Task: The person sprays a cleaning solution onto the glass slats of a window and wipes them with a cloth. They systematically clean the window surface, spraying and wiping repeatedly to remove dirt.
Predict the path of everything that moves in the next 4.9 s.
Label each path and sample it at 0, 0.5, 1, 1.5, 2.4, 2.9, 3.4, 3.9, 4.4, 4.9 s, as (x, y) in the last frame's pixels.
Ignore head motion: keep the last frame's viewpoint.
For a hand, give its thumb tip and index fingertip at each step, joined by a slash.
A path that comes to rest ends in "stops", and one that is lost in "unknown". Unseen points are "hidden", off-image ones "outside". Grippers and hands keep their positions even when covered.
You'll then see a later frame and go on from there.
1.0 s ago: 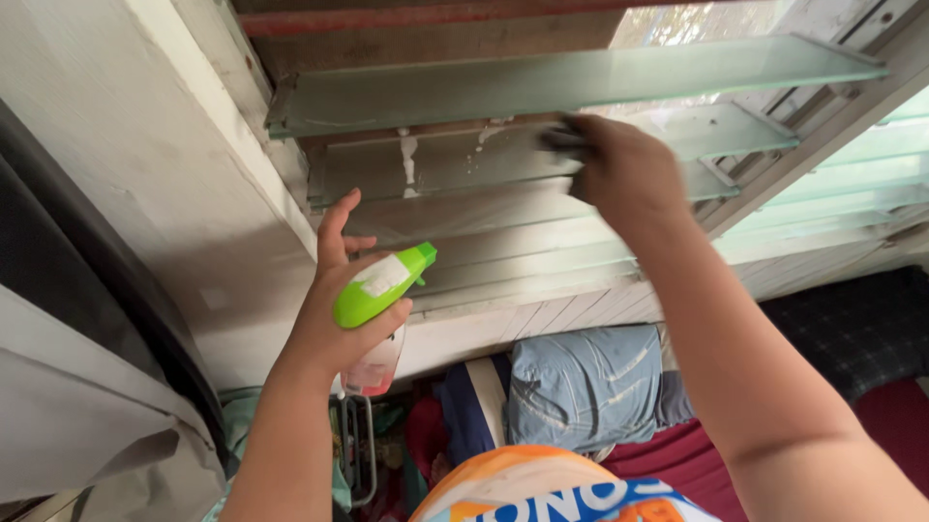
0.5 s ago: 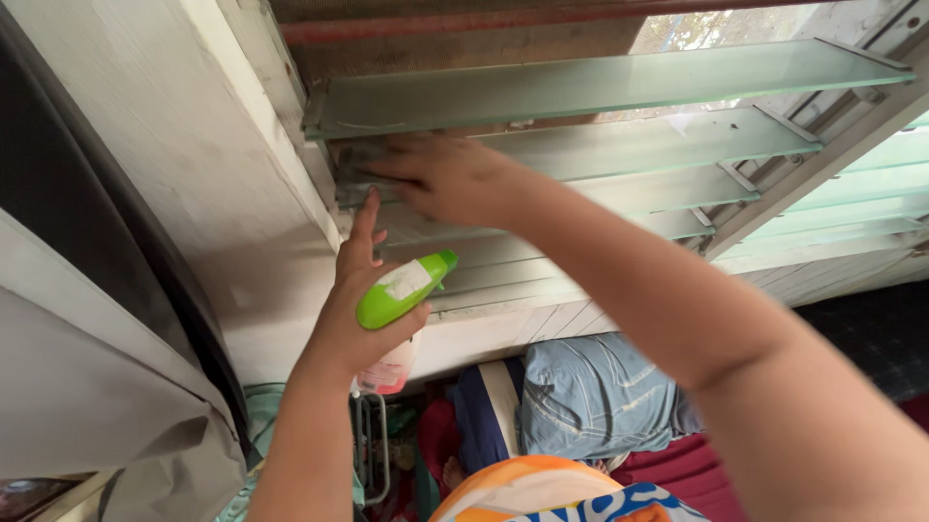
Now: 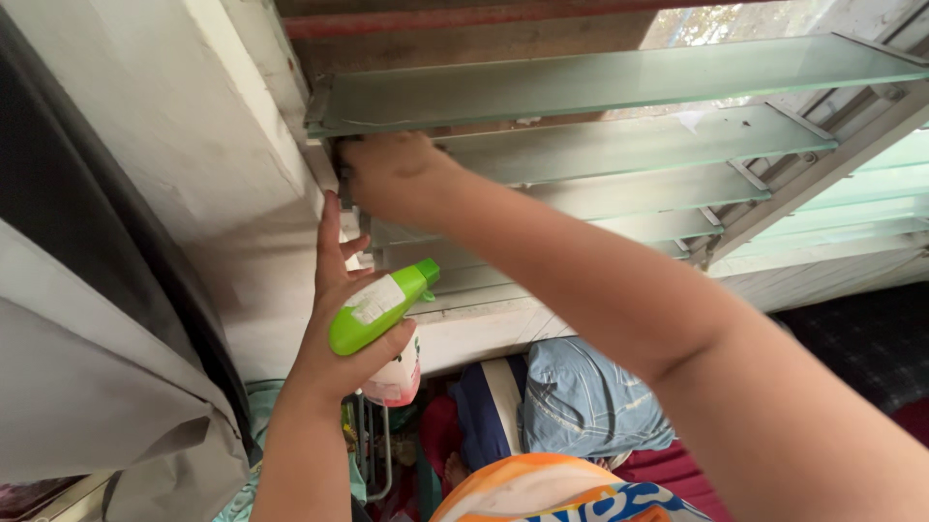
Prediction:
spray bottle with green trigger head: (385, 334) (394, 315) (435, 295) (443, 294) (441, 289) (415, 288) (409, 288) (408, 324) (395, 397) (516, 323)
gray cleaning cloth: (345, 162) (362, 158) (563, 145) (743, 149) (694, 154) (790, 247) (768, 158) (529, 186) (381, 207) (913, 252)
left hand: (407, 331)/(401, 254) (413, 315)/(417, 250) (459, 301)/(467, 262) (466, 294)/(469, 249) (458, 286)/(458, 244) (423, 286)/(430, 242) (428, 281)/(423, 244) (421, 326)/(427, 279) (406, 401)/(405, 335) (540, 324)/(554, 269)
right hand: (368, 179)/(367, 168) (395, 178)/(368, 160) (555, 165)/(527, 146) (738, 166)/(721, 148) (713, 168)/(691, 145) (845, 237)/(825, 206) (793, 161)/(768, 153) (563, 188)/(536, 184) (410, 219)/(398, 224) outside/(910, 198)

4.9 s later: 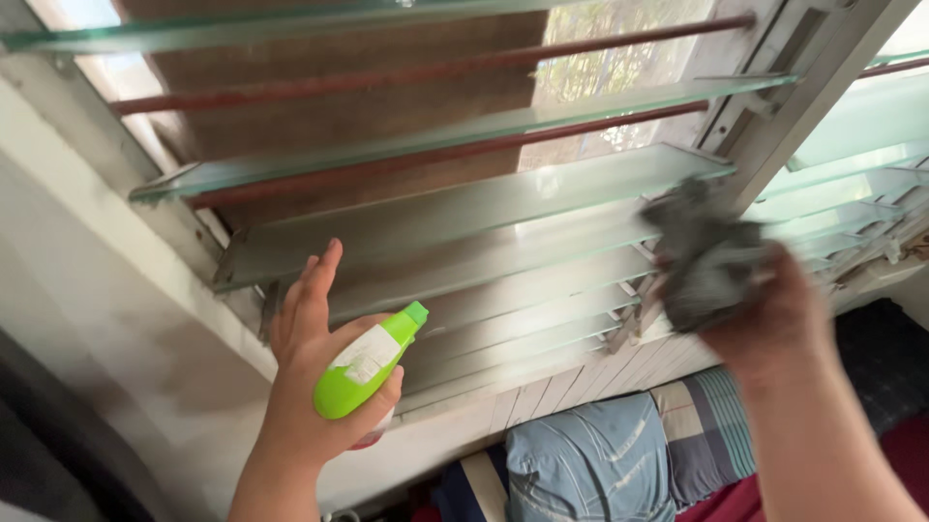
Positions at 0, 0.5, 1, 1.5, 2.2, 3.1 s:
spray bottle with green trigger head: (367, 377) (381, 363) (602, 367) (790, 371) outside outside
gray cleaning cloth: (707, 261) (780, 320) outside outside outside outside
left hand: (391, 375)/(396, 324) (431, 355)/(443, 311) (545, 359)/(550, 318) (793, 348)/(780, 310) outside outside
right hand: (760, 232)/(695, 218) (840, 315)/(783, 287) outside outside outside outside

